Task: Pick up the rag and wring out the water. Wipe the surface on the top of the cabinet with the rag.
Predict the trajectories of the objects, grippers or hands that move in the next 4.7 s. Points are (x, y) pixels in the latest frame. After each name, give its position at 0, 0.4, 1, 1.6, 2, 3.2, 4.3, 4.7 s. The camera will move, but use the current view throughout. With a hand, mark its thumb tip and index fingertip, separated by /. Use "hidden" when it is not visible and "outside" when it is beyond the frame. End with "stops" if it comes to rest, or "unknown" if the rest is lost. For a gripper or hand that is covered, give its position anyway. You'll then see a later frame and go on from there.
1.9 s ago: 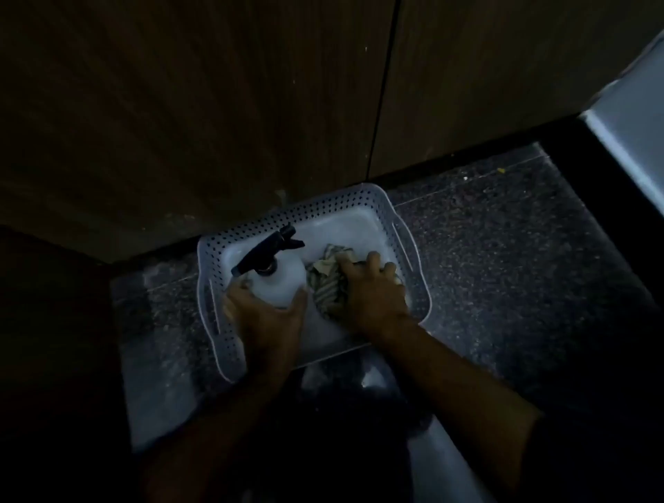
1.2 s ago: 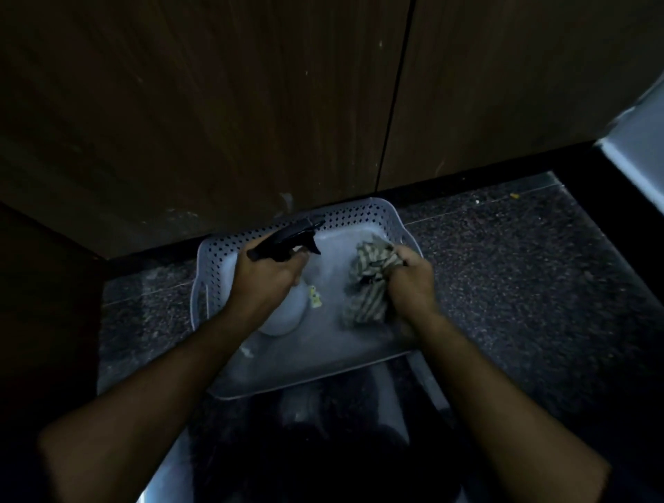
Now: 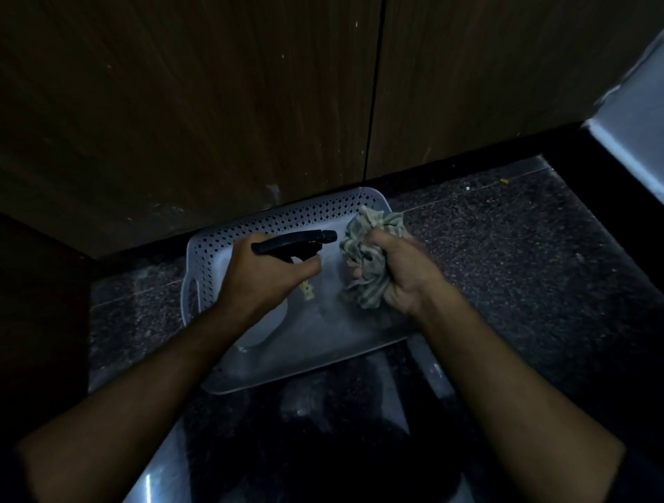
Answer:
striped rag: (368, 254) (366, 242) (372, 241) (372, 247) (374, 238) (375, 240) (482, 193) hidden
white spray bottle with black trigger: (275, 285) (268, 291) (265, 293) (263, 296) (268, 300) (275, 282) stops
left hand: (318, 254)/(313, 250) (313, 257)/(298, 266) (313, 259)/(293, 267) (313, 254)/(301, 269) (314, 273)/(306, 285) (313, 238)/(305, 238) (434, 150)/(435, 138) outside
right hand: (358, 242)/(356, 230) (368, 189)/(344, 212) (380, 188)/(361, 202) (379, 196)/(362, 209) (384, 187)/(363, 202) (386, 187)/(367, 202) (515, 119)/(478, 160) unknown

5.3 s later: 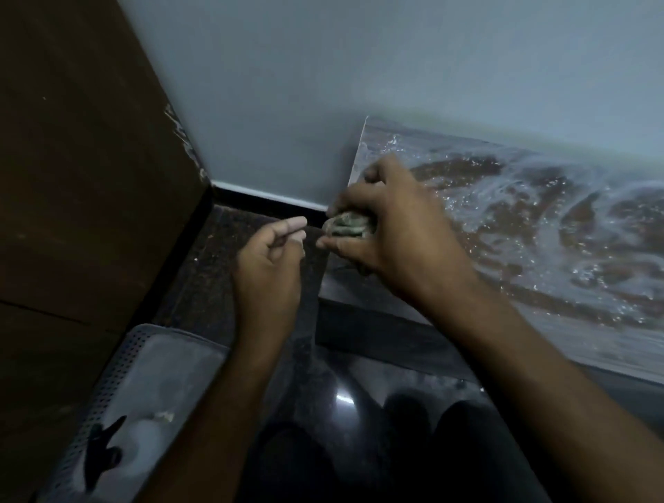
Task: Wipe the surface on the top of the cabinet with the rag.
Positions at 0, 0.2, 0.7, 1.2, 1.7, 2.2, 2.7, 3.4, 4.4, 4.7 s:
striped rag: (351, 226) (346, 276) (400, 268) (438, 254) (387, 268) (460, 322) (498, 310) (369, 285) (368, 251) (374, 251)
left hand: (297, 238)/(307, 220) (304, 243)/(314, 223) (375, 267)/(379, 248) (408, 265)/(408, 256) (364, 272)/(379, 255) (433, 287)/(444, 276) (453, 302)/(460, 292) (331, 285)/(333, 258) (335, 259)/(338, 240) (332, 262)/(337, 243)
right hand: (320, 244)/(334, 215) (322, 301)/(331, 248) (395, 289)/(390, 266) (445, 259)/(443, 239) (385, 300)/(376, 280) (471, 334)/(453, 308) (507, 321)/(497, 293) (383, 294)/(368, 267) (383, 259)/(372, 233) (389, 254)/(379, 228)

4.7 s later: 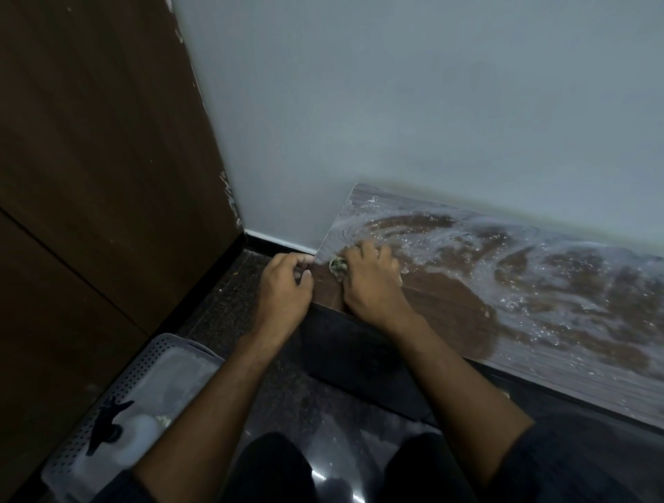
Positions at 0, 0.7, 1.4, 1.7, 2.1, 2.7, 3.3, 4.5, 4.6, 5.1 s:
striped rag: (338, 268) (320, 264) (371, 278) (360, 292) (423, 304) (451, 280) (438, 259) (430, 258) (421, 277) (442, 279)
left hand: (305, 271)/(311, 258) (300, 265)/(303, 249) (337, 278)/(346, 270) (344, 276)/(351, 275) (407, 294)/(411, 297) (416, 283)/(418, 275) (408, 270)/(409, 268) (402, 276)/(404, 269) (403, 276)/(404, 268) (408, 271)/(413, 266)
right hand: (348, 270)/(344, 252) (333, 265)/(326, 247) (378, 282)/(376, 267) (367, 301)/(363, 280) (431, 308)/(430, 294) (459, 288)/(457, 256) (445, 262)/(437, 245) (439, 262)/(429, 244) (435, 285)/(422, 266) (445, 288)/(439, 255)

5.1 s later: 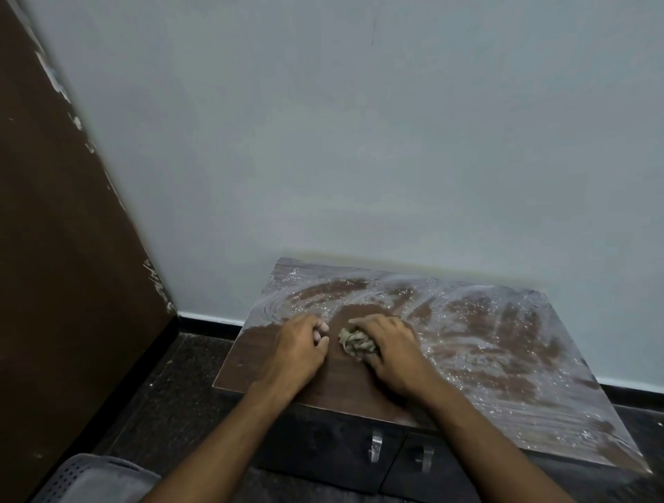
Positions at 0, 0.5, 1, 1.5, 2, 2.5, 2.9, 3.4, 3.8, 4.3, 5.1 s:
striped rag: (357, 342) (348, 318) (288, 318) (252, 306) (247, 332) (292, 317) (303, 317) (244, 337) (321, 361) (355, 346) (355, 354)
left hand: (325, 340)/(328, 334) (294, 335)/(297, 324) (237, 341)/(243, 323) (209, 333)/(214, 313) (219, 335)/(227, 327) (240, 339)/(245, 329) (239, 342)/(245, 335) (205, 352)/(211, 343) (241, 359)/(249, 355) (300, 364)/(308, 358) (331, 339)/(333, 329)
right hand: (361, 350)/(351, 319) (352, 323)/(345, 308) (299, 325)/(291, 307) (256, 308)/(256, 297) (256, 337)/(250, 319) (301, 323)/(301, 313) (308, 324)/(305, 310) (254, 345)/(249, 326) (331, 371)/(326, 347) (361, 355)/(359, 334) (364, 363)/(351, 334)

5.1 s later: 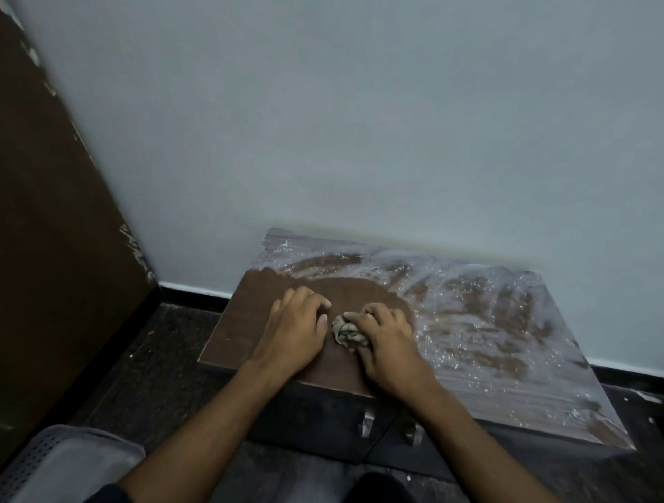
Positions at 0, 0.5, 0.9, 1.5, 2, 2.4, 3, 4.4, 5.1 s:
striped rag: (350, 331) (365, 279) (367, 263) (346, 269) (334, 267) (294, 264) (255, 270) (273, 228) (333, 245)
left hand: (326, 315)/(328, 305) (350, 280)/(350, 266) (354, 270)/(354, 259) (327, 271)/(328, 259) (293, 281)/(293, 268) (249, 278)/(252, 267) (237, 267)/(241, 259) (255, 254)/(256, 240) (295, 242)/(304, 232)
right hand: (359, 340)/(347, 311) (375, 286)/(364, 268) (376, 266)/(368, 252) (355, 274)/(345, 254) (345, 272)/(338, 256) (305, 267)/(301, 252) (263, 274)/(252, 256) (280, 234)/(282, 222) (342, 253)/(341, 237)

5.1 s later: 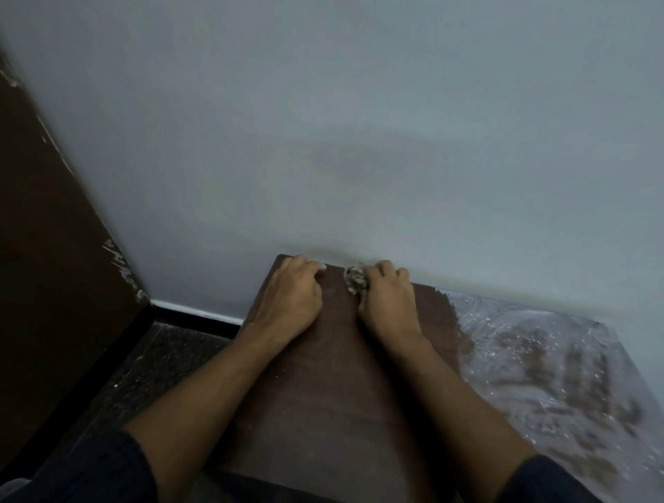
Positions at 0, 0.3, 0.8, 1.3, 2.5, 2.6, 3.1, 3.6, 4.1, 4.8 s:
striped rag: (356, 280) (321, 299) (319, 288) (335, 301) (279, 355) (252, 413) (250, 352) (266, 289) (254, 408) (295, 408)
left hand: (311, 278)/(322, 264) (305, 276)/(315, 265) (290, 273)/(298, 263) (312, 290)/(318, 281) (227, 327)/(241, 314) (225, 332)/(237, 319) (229, 317)/(239, 304) (209, 321)/(221, 309) (204, 344)/(218, 331) (265, 384)/(279, 371)
right hand: (367, 291)/(365, 269) (324, 306)/(316, 280) (331, 300)/(327, 277) (344, 312)/(340, 287) (292, 365)/(281, 334) (271, 429)/(250, 394) (261, 361)/(246, 334) (277, 295)/(270, 273) (270, 425)/(254, 389) (308, 426)/(299, 388)

